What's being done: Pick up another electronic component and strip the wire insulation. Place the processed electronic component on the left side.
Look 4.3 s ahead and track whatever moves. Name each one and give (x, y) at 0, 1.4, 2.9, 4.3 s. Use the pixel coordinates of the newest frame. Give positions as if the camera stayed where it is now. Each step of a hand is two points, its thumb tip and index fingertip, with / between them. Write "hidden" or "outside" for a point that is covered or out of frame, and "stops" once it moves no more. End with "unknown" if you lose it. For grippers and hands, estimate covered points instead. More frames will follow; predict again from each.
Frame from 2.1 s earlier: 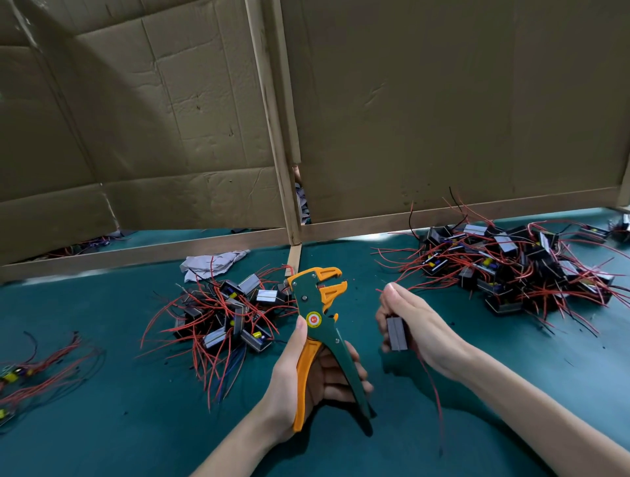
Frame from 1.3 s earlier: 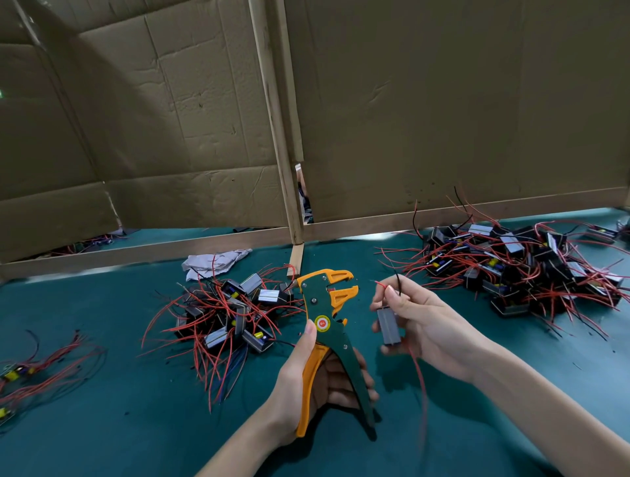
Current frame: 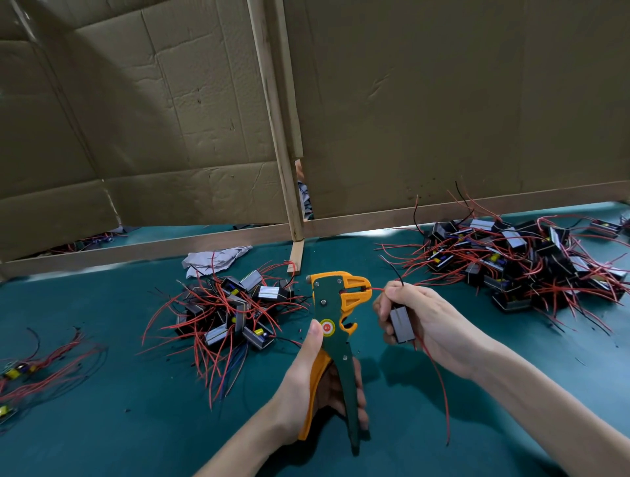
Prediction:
green and orange wire stripper: (330, 331) (317, 316) (309, 313) (334, 332)
black and grey wired component: (402, 324) (223, 289) stops
black and grey wired component: hidden (445, 229) (390, 320) (421, 342)
left hand: (319, 321)/(364, 386) (307, 306)/(363, 351) (300, 305)/(356, 343) (320, 311)/(363, 372)
right hand: (381, 289)/(386, 319) (432, 267)/(424, 250) (371, 296)/(372, 305) (399, 286)/(417, 312)

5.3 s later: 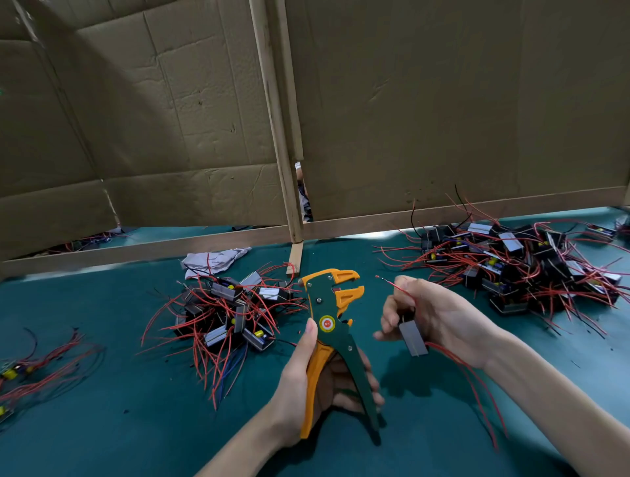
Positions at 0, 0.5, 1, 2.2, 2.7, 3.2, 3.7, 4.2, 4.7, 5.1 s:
green and orange wire stripper: (329, 329) (339, 337) (338, 339) (330, 325) (323, 322) (325, 312) (325, 307) (308, 302) (306, 302) (303, 302)
black and grey wired component: (413, 337) (414, 343) (417, 344) (405, 329) (216, 293) (212, 322) stops
black and grey wired component: hidden hidden hidden hidden hidden hidden hidden hidden (414, 225) (403, 236)
left hand: (318, 318)/(373, 371) (324, 327)/(376, 389) (323, 331)/(367, 404) (324, 320)/(375, 359) (321, 319)/(361, 338) (317, 313)/(366, 319) (309, 303)/(366, 324) (298, 305)/(347, 317) stops
right hand: (392, 281)/(411, 308) (389, 288)/(386, 301) (389, 289)/(384, 305) (390, 271)/(394, 301) (245, 228)/(258, 237) (328, 322)/(331, 341) (326, 313)/(348, 336) (410, 242)/(400, 232) (423, 214)/(420, 189) (415, 207)/(404, 196)

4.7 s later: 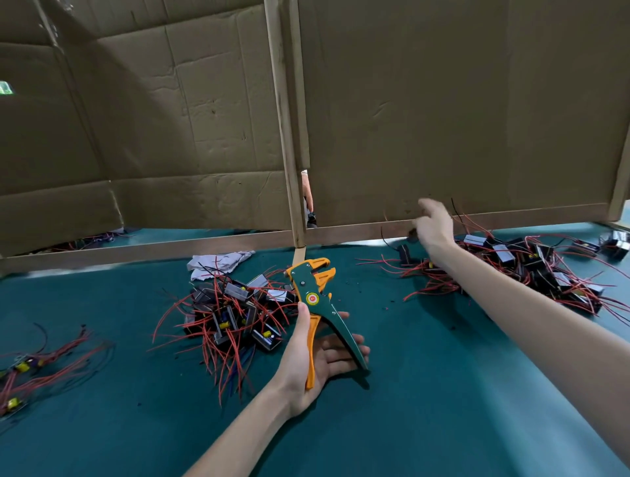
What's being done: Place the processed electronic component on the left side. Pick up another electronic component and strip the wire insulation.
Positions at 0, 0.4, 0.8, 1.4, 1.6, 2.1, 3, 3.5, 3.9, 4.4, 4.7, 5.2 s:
green and orange wire stripper: (314, 304) (311, 303) (309, 303) (307, 303) (307, 304) (309, 303) (348, 322) (348, 323) (345, 324) (336, 316) (343, 321) (349, 327)
black and grey wired component: (414, 234) (405, 244) (399, 308) (398, 310) (399, 308) (412, 324) (411, 334) (408, 335) (408, 332) (405, 337) (402, 326) (405, 324)
left hand: (305, 303)/(349, 319) (304, 304)/(348, 319) (303, 304)/(347, 318) (301, 304)/(345, 318) (302, 304)/(345, 318) (302, 303)/(348, 319) (329, 317)/(384, 352) (332, 316)/(381, 374) (336, 318)/(376, 374) (324, 310)/(370, 365) (330, 315)/(380, 367) (337, 318)/(383, 377)
right hand: (423, 224)/(421, 201) (417, 218)/(407, 207) (399, 291)/(409, 263) (408, 294)/(419, 290) (410, 290)/(403, 285) (399, 299)/(387, 295) (398, 292)/(412, 307) (394, 293)/(409, 308) (390, 291)/(406, 305) (387, 288)/(398, 305) (393, 274)/(402, 304) (387, 281)/(402, 301)

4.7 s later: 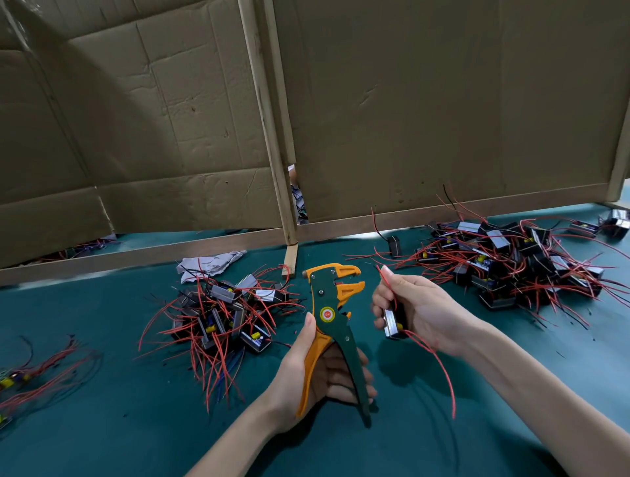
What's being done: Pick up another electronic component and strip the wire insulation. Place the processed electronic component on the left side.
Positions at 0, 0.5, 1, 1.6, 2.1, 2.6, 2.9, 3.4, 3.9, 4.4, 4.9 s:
green and orange wire stripper: (330, 319) (336, 325) (332, 324) (328, 315) (318, 313) (320, 310) (317, 310) (308, 308) (307, 309) (297, 308) (314, 309)
black and grey wired component: (394, 321) (397, 318) (398, 316) (390, 308) (225, 289) stops
black and grey wired component: (394, 246) (394, 246) (394, 246) (394, 246) (394, 246) (385, 244) (376, 248) (402, 320) (394, 320) (392, 329) (392, 324)
left hand: (315, 313)/(370, 365) (322, 316)/(373, 375) (323, 319)/(364, 376) (318, 312)/(371, 362) (308, 309)/(360, 356) (310, 307)/(362, 353) (307, 307)/(361, 352) (298, 304)/(357, 343) (296, 305)/(354, 340) (290, 306)/(347, 338) (303, 305)/(359, 338)
right hand: (380, 267)/(390, 299) (375, 274)/(390, 295) (375, 273)/(389, 293) (379, 253)/(383, 283) (250, 203)/(266, 216) (386, 257)/(381, 256) (369, 245)/(362, 238) (415, 308)/(410, 322) (366, 332)/(367, 330) (368, 343)/(373, 340) (378, 282)/(388, 300)

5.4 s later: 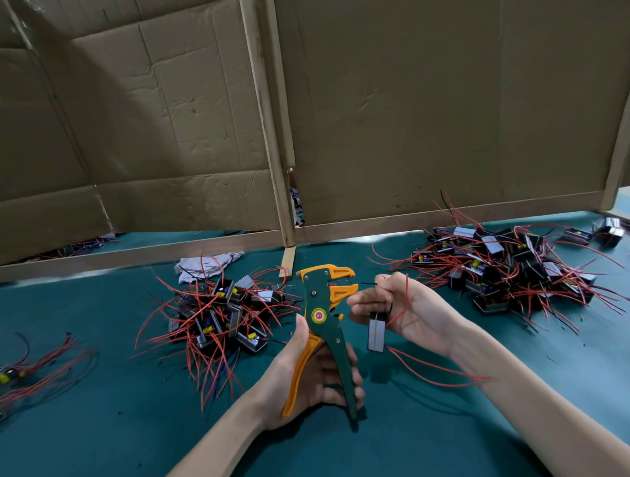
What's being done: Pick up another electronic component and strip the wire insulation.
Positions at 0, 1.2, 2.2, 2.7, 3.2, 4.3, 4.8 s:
green and orange wire stripper: (321, 321) (319, 320) (307, 315) (303, 314) (322, 326) (320, 319) (310, 314)
black and grey wired component: (377, 333) (379, 326) (371, 342) (381, 340) (383, 336) (382, 331) (240, 273)
left hand: (306, 314)/(358, 363) (311, 318)/(360, 361) (297, 311)/(351, 351) (295, 310)/(348, 348) (307, 319)/(359, 370) (307, 316)/(358, 362) (299, 309)/(351, 350)
right hand: (378, 287)/(393, 302) (370, 280)/(352, 299) (355, 309)/(349, 312) (352, 305)/(349, 324) (370, 280)/(379, 294) (371, 273)/(382, 295) (242, 212)/(240, 231)

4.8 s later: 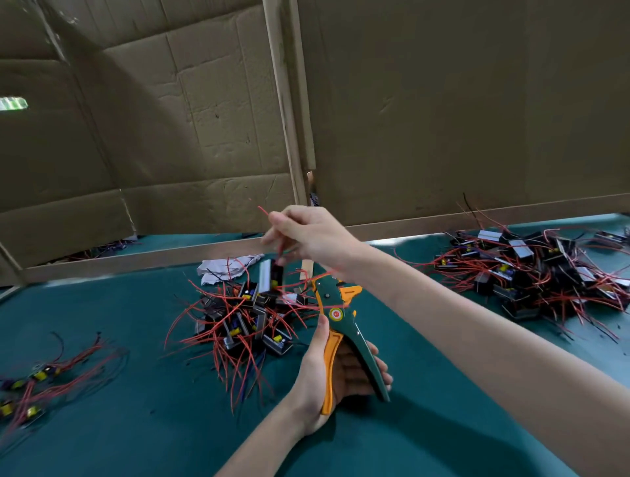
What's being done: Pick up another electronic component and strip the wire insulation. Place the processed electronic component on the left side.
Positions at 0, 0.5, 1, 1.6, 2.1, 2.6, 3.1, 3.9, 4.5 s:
green and orange wire stripper: (338, 319) (336, 318) (333, 319) (334, 319) (335, 319) (322, 316) (323, 316) (346, 324) (356, 333)
black and grey wired component: (269, 276) (268, 298) stops
black and grey wired component: (521, 250) (521, 250) (515, 244) (460, 190) (483, 179) (407, 321) (412, 320) (429, 348) (431, 355)
black and grey wired component: (489, 237) (489, 237) (461, 220) (431, 203) (468, 235) (475, 237) stops
left hand: (327, 313)/(379, 355) (327, 313)/(380, 355) (329, 315)/(377, 354) (330, 315)/(378, 354) (332, 315)/(377, 352) (323, 313)/(365, 343) (326, 315)/(366, 343) (337, 319)/(387, 367) (345, 322)/(396, 380)
right hand: (272, 217)/(271, 236) (455, 240)/(450, 231) (488, 244)/(485, 247) (460, 209)/(449, 192) (463, 184)/(472, 178) (420, 323)/(392, 301) (388, 321)/(379, 319) (405, 303)/(418, 314) (406, 293)/(425, 313)

